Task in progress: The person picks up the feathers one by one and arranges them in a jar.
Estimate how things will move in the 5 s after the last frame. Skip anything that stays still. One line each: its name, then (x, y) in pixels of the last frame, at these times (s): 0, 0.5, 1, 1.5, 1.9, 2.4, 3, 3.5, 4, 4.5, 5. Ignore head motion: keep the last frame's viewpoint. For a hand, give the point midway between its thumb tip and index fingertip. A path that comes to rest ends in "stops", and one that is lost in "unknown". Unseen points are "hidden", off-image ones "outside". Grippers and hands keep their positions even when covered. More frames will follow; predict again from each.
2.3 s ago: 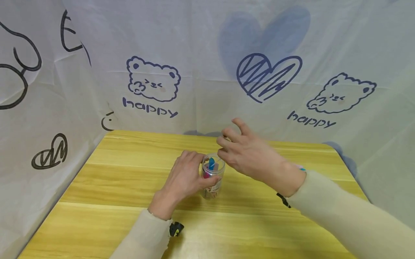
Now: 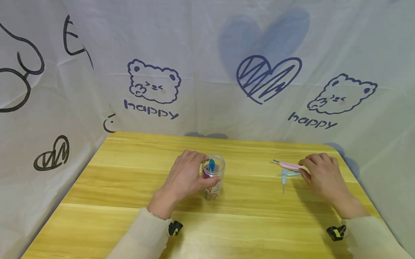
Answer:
light blue slender tool: (291, 174) (291, 174) (291, 175) (292, 174) (291, 171) (289, 168) (283, 166) (268, 159) (246, 152) (228, 156) (221, 159)
right hand: (294, 166) (288, 170) (284, 172) (285, 172) (286, 170) (287, 167) (279, 164) (266, 158) (247, 150) (232, 151) (227, 152)

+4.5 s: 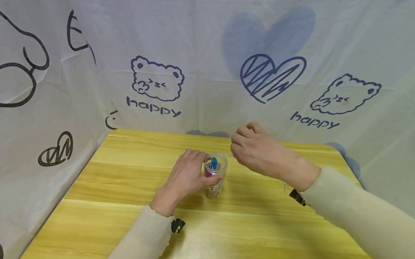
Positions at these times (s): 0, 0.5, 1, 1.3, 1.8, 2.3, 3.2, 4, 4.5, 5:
light blue slender tool: (231, 155) (224, 158) (219, 158) hidden hidden hidden hidden hidden hidden hidden
light blue needle-tipped tool: (286, 178) (286, 178) (286, 178) (286, 178) (286, 178) (286, 178) (286, 178) (283, 177) (280, 172) (280, 172)
right hand: (234, 150) (230, 151) (224, 153) (229, 149) (248, 153) (279, 160) (284, 172) (277, 173) stops

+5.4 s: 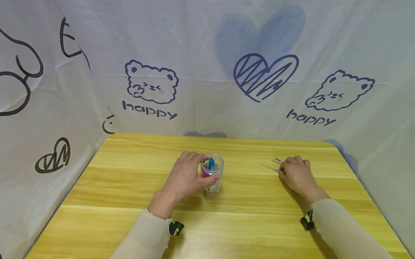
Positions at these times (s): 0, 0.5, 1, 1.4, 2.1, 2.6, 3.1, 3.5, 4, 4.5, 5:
light blue needle-tipped tool: (278, 170) (274, 166) (269, 164) (262, 159) (253, 153) (244, 150) (231, 152) (223, 157) (219, 158) hidden hidden
right hand: (275, 169) (272, 165) (267, 164) (262, 160) (252, 153) (248, 148) (239, 144) (231, 146) (230, 147) stops

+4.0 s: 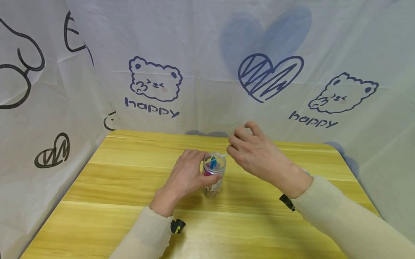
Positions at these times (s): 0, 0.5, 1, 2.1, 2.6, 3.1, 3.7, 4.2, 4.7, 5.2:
right hand: (233, 147) (231, 150) (231, 148) (278, 152) (294, 156) (287, 158) (285, 163) stops

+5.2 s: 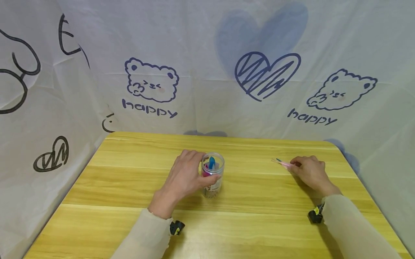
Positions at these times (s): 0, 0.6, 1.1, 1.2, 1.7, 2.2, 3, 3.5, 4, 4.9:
pink slender tool: (289, 165) (290, 165) (289, 164) (289, 165) (288, 164) (288, 163) (278, 157) (262, 152) (246, 146) (224, 158)
cream slender tool: (285, 166) (290, 173) stops
right hand: (284, 164) (284, 164) (285, 163) (284, 164) (283, 163) (282, 163) (274, 157) (261, 151) (247, 144) (230, 150)

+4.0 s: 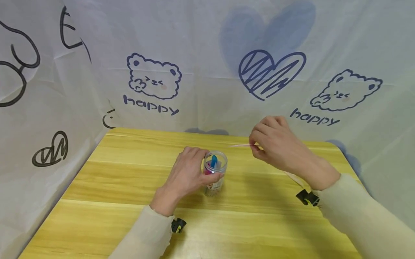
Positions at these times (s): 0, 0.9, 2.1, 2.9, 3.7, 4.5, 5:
pink slender tool: (250, 145) (227, 157) hidden hidden hidden hidden hidden
right hand: (250, 144) (232, 149) (235, 143) (279, 148) (291, 160) (287, 164) (286, 165)

